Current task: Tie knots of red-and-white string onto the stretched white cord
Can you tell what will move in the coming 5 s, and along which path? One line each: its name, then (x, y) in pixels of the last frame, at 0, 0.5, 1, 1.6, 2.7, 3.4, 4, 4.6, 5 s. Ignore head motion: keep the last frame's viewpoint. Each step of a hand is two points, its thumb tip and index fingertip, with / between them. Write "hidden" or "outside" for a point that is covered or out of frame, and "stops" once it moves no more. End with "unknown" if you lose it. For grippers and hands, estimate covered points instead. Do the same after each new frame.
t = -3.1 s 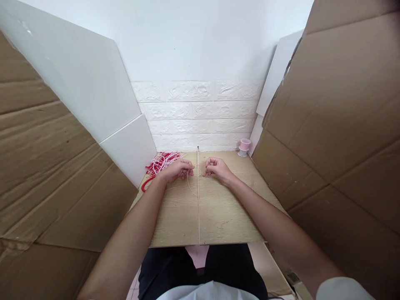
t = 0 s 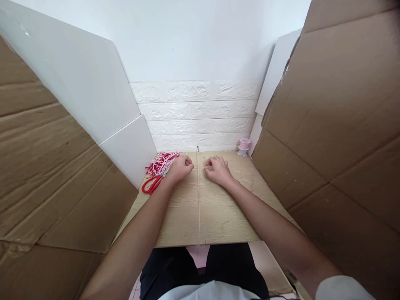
right hand: (207, 169)/(207, 167) (201, 169)/(199, 170) (201, 169)/(202, 171) (203, 168)/(203, 170) (205, 169)/(204, 167) (201, 169)/(199, 165) (203, 170)/(202, 164) stops

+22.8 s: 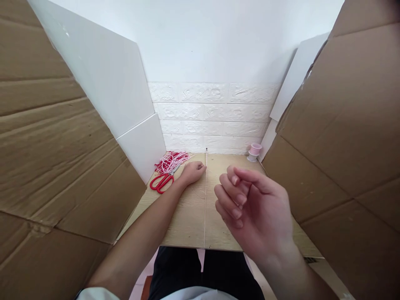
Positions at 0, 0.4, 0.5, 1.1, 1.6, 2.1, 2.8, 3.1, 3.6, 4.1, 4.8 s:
right hand: (236, 167)/(242, 187) (218, 162)/(220, 172) (215, 159)/(216, 168) (210, 162)/(213, 164) (218, 166)/(219, 165) (219, 170)/(221, 167) (219, 171)/(221, 170) (216, 170)/(217, 166) (208, 168)/(213, 163) stops

